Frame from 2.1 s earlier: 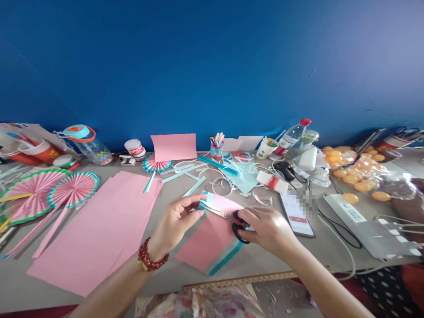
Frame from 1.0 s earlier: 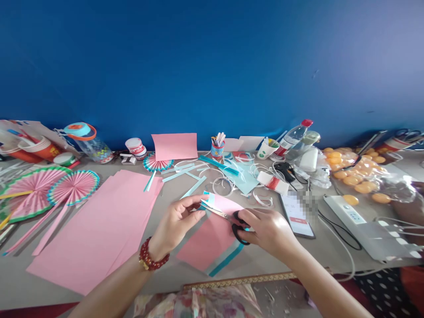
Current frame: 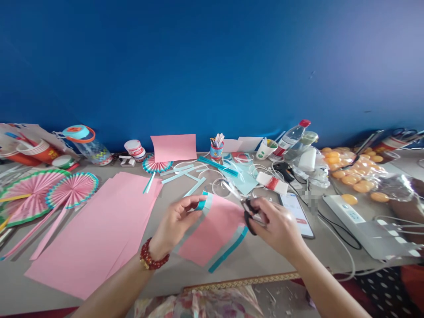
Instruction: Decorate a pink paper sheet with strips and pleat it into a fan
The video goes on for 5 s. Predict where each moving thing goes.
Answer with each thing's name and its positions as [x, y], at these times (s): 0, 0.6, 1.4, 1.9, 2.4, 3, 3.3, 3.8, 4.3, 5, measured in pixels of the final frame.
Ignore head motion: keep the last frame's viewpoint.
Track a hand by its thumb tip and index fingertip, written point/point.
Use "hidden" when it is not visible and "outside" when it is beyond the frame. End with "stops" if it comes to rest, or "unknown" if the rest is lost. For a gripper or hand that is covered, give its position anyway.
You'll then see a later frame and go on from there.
pink paper sheet with blue border strips: [212, 231] [211, 236] [209, 237] [189, 232] stops
black-handled scissors: [245, 208] [238, 211] [239, 214] [235, 213] [225, 213] [250, 206] [248, 204] [246, 203] [245, 197] [245, 197]
left hand: [202, 212]/[206, 199] [206, 205]/[208, 197] [205, 204]/[206, 183] [201, 196]/[208, 196] [211, 207]/[210, 207] [192, 205]/[196, 205] [205, 228]/[205, 211] [203, 234]/[206, 213] [204, 233]/[206, 212] [182, 204]/[185, 203]
right hand: [248, 214]/[250, 210] [234, 221]/[240, 218] [239, 225]/[242, 221] [241, 220]/[241, 218] [231, 219]/[232, 213] [253, 209]/[257, 205] [253, 210]/[255, 208] [249, 207]/[251, 205] [243, 210]/[239, 208] [211, 205]/[206, 207]

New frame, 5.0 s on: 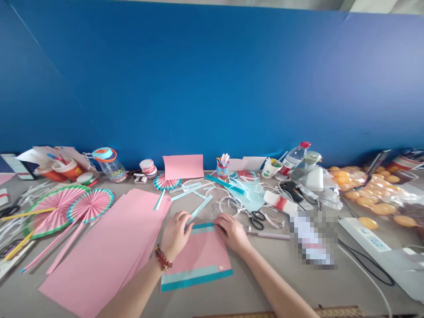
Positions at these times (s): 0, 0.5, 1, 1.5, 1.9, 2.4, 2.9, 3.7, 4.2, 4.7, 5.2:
light blue paper strip: [200, 208] [200, 208] [210, 231] [224, 263] [226, 267] [223, 262] [219, 256] stops
left hand: [191, 221]/[193, 220] [188, 220]/[189, 222] [204, 236]/[205, 239] [220, 261]/[223, 260] [210, 278]/[215, 277] [213, 280]/[219, 277] [212, 278]/[220, 271] stops
right hand: [219, 224]/[214, 225] [218, 223]/[214, 224] [215, 244]/[209, 226] [236, 262]/[237, 265] [244, 269]/[236, 266] [241, 271]/[241, 273] [227, 260]/[230, 264] [229, 260]/[231, 265] [231, 261]/[231, 261] [235, 263]/[233, 260] [235, 262]/[233, 260]

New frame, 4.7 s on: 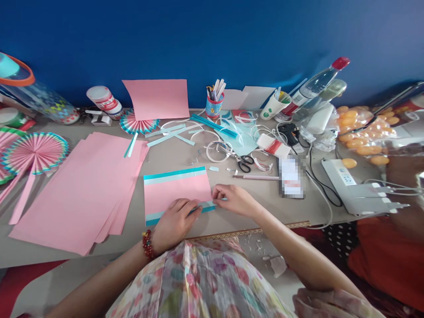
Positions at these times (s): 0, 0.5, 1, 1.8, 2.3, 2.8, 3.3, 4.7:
left hand: [195, 216]/[204, 209] [194, 216]/[203, 209] [204, 228]/[208, 206] [209, 219]/[212, 203] [209, 221]/[213, 203] [208, 224]/[214, 203] stops

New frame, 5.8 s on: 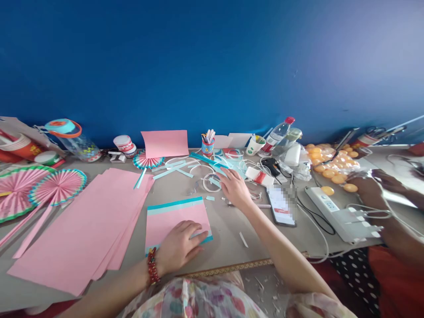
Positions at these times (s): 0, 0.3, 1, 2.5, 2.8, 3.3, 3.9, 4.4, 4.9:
pink paper sheet with blue border strips: [177, 222] [181, 227] [179, 232] [179, 214] [165, 204] [185, 219] [191, 213] stops
light blue paper strip: [220, 173] [223, 185] stops
left hand: [201, 246]/[207, 232] [172, 216]/[170, 197] [162, 217]/[162, 213] [143, 218]/[153, 211] [134, 226]/[146, 215] [160, 251]/[170, 243] [171, 245]/[176, 244] [170, 248]/[170, 251] [169, 246]/[170, 251]
right hand: [222, 181]/[215, 174] [211, 231]/[204, 225] [204, 221]/[201, 210] [206, 247]/[198, 207] [196, 227]/[181, 225] [208, 248]/[197, 245] [206, 246]/[200, 244] [207, 246]/[201, 245] [206, 246]/[202, 246]

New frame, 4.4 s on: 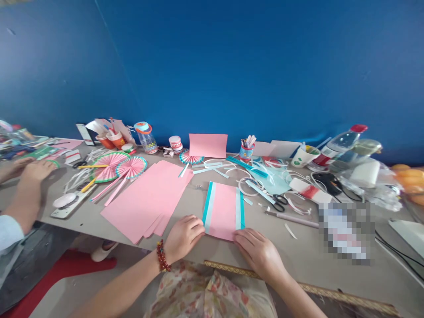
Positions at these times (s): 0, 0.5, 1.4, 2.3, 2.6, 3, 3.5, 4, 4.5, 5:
left hand: [203, 231]/[203, 235] [203, 230]/[202, 235] [202, 225]/[203, 229] [202, 225]/[201, 228] [203, 222]/[202, 227] [202, 223]/[202, 226] [201, 223]/[202, 226] [201, 223]/[201, 226] [201, 223]/[202, 221] [198, 224]/[204, 220]
right hand: [239, 241]/[233, 239] [239, 241]/[234, 241] [240, 235]/[239, 238] stops

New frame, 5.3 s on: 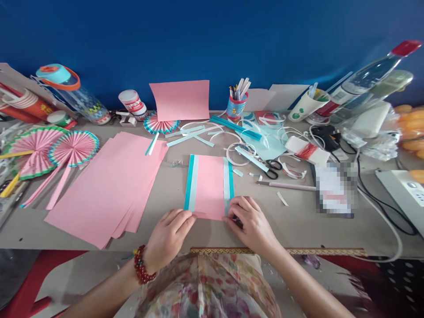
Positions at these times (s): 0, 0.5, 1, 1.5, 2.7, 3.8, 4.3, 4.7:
pink paper sheet with blue border strips: [209, 186] [210, 186] [210, 186] [209, 186] [210, 185] [203, 163] stops
left hand: [186, 224]/[200, 218] [197, 242]/[201, 215] [200, 247]/[198, 216] [204, 249]/[206, 217] [210, 253]/[209, 219] [207, 216]/[205, 187] [191, 213]/[187, 188] [186, 211]/[182, 188]
right hand: [228, 215]/[231, 220] [229, 215]/[233, 221] [228, 214]/[233, 220] [233, 215]/[237, 221] [234, 219]/[217, 216] [231, 199]/[222, 188] [232, 200]/[223, 188] [234, 200]/[225, 188]

